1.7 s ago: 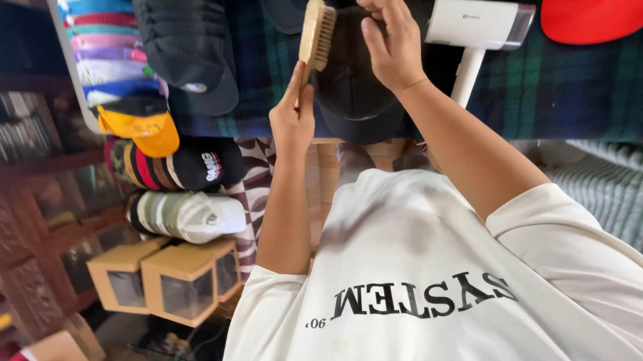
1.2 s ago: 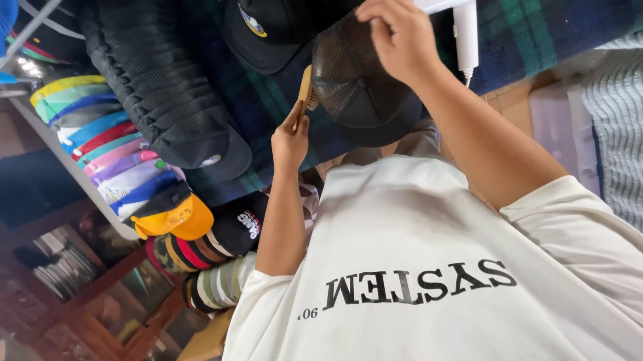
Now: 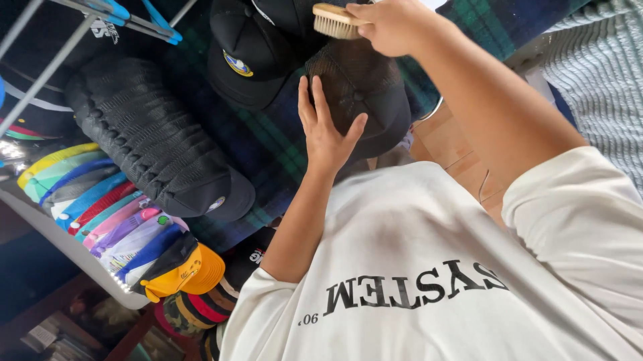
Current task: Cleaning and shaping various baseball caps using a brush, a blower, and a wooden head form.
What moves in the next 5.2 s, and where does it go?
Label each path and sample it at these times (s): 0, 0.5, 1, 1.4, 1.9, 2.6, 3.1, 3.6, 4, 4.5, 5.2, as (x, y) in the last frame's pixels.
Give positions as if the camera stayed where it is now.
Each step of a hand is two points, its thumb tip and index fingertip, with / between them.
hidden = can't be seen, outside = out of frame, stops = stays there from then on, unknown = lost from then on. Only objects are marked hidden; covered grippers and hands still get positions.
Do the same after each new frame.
wooden brush: (344, 20) (426, 103) (408, 60) (402, 56) (442, 114) (380, 98) (340, 34) (409, 144) (414, 80) (409, 79) (402, 75)
black mesh baseball cap: (362, 95) (370, 91) (384, 83) (379, 83) (379, 85) (359, 96) (364, 107) (374, 99) (378, 97) (384, 101) (383, 103)
left hand: (364, 115)/(316, 80) (367, 111)/(322, 75) (364, 77)/(330, 51) (347, 68)/(322, 50) (345, 69)/(323, 54) (320, 88)/(310, 64) (326, 92)/(314, 65) (342, 74)/(336, 52) (373, 82)/(364, 53) stops
right hand: (362, 26)/(351, 2) (444, 121)/(440, 96) (423, 82)/(418, 54) (417, 78)/(414, 53) (459, 130)/(450, 110) (410, 119)/(394, 98) (366, 55)/(352, 31) (415, 172)/(422, 151) (410, 114)/(428, 89) (409, 103)/(421, 77) (404, 104)/(414, 79)

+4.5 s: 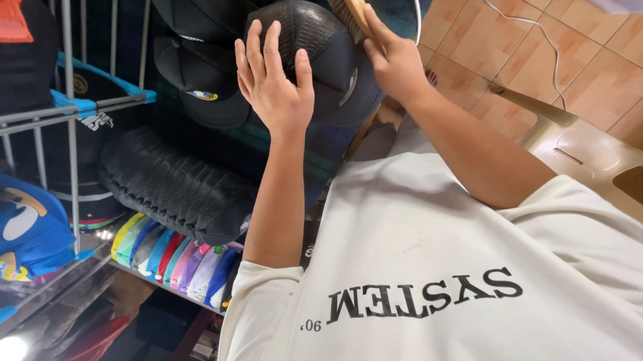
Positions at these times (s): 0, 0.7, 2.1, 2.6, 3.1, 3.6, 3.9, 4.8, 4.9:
wooden brush: (355, 17) (348, 16) (371, 34) (344, 91) (350, 77) (391, 48) (339, 70) (357, 86) (390, 86)
black mesh baseball cap: (327, 62) (324, 66) (325, 68) (326, 56) (313, 59) (314, 67) (299, 73) (308, 81) (305, 83)
left hand: (299, 52)/(276, 27) (300, 55)/(276, 31) (300, 56)/(274, 33) (300, 55)/(275, 30) (287, 59)/(272, 30) (283, 63)/(270, 38) (264, 71)/(261, 42) (266, 71)/(256, 54) (266, 73)/(254, 56)
right hand: (369, 44)/(367, 6) (369, 45)/(364, 12) (383, 62)/(385, 30) (365, 129)/(363, 94) (344, 122)/(330, 107) (395, 92)/(389, 28) (371, 110)/(345, 68) (399, 112)/(367, 91) (428, 116)/(399, 84)

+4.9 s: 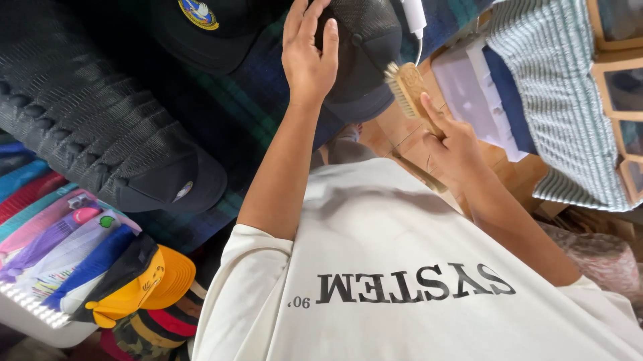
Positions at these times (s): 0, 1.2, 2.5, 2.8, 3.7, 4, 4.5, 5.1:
wooden brush: (414, 96) (352, 43) outside (411, 3) outside outside stops
black mesh baseball cap: (362, 54) (333, 58) (350, 52) (338, 54) (404, 26) (401, 28) (400, 34) (383, 50)
white handheld blower: (413, 15) (413, 15) (413, 15) (413, 15) (413, 15) outside outside outside
left hand: (330, 24)/(327, 1) (355, 117)/(347, 119) (357, 108)/(346, 112) (357, 110)/(343, 107) (384, 17)/(364, 1) (388, 23)/outside (374, 26)/(357, 8) (346, 52)/(337, 24)
right hand: (431, 133)/(426, 97) (372, 82)/(368, 54) outside (416, 31)/(406, 11) (418, 8)/outside (410, 7)/(402, 2) (480, 35)/(471, 18) (482, 23)/outside

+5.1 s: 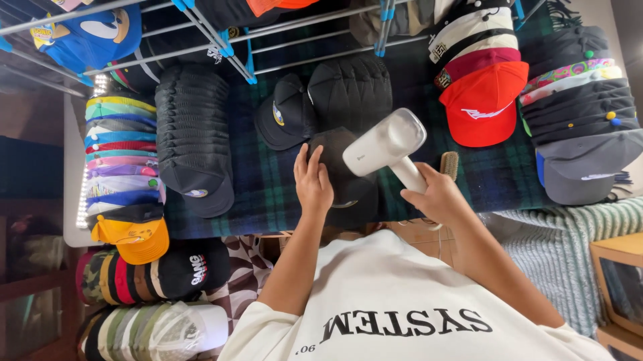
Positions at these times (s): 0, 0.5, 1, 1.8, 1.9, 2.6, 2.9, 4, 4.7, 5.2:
white handheld blower: (387, 145) (336, 132) (325, 117) (372, 125) (376, 133) (349, 118) (342, 118) (407, 152) (373, 145) (393, 154)
left hand: (319, 166)/(319, 148) (329, 176)/(317, 149) stops
right hand: (405, 194)/(408, 171) (377, 179)/(386, 151) (371, 159)/(383, 134) (403, 175)/(410, 152) (406, 180)/(414, 159) (387, 161)/(394, 135) (384, 152)/(387, 130) (415, 202)/(419, 195) (391, 197)/(403, 174) (405, 204)/(412, 190)

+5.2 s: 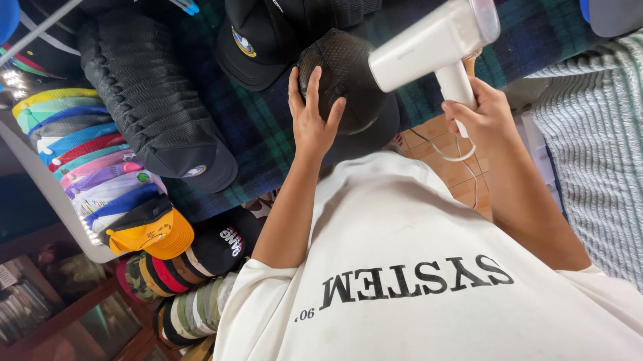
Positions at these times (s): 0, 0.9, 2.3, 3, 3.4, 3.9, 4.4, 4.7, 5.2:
black mesh baseball cap: (352, 92) (358, 87) (347, 97) (350, 100) (348, 100) stops
white handheld blower: (436, 46) (438, 54) (416, 143) (410, 152) (424, 129) (427, 128) (429, 119) (426, 124) (365, 171)
left hand: (343, 100)/(316, 69) (343, 95)/(322, 70) (336, 110)/(317, 74) (338, 114)/(317, 77) stops
right hand: (444, 107)/(448, 86) (445, 106)/(445, 102) (395, 167)/(392, 168) (394, 175)/(389, 176) (406, 152)/(402, 155) (405, 154)/(406, 156) (406, 144)/(409, 145) (403, 151)/(406, 156) (377, 188)/(373, 178)

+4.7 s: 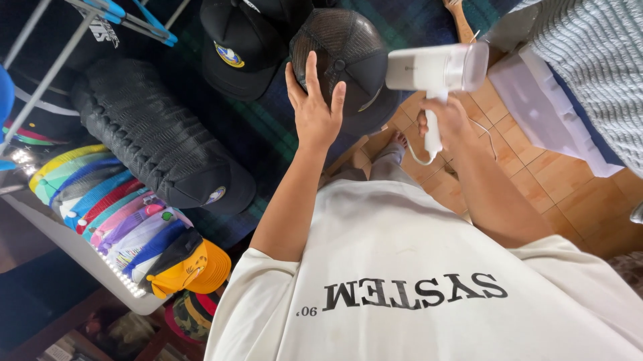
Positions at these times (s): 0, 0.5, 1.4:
white handheld blower: (437, 70) (383, 145) (408, 134)
right hand: (420, 106)/(425, 110) (400, 158)/(393, 149) (399, 164)/(402, 159)

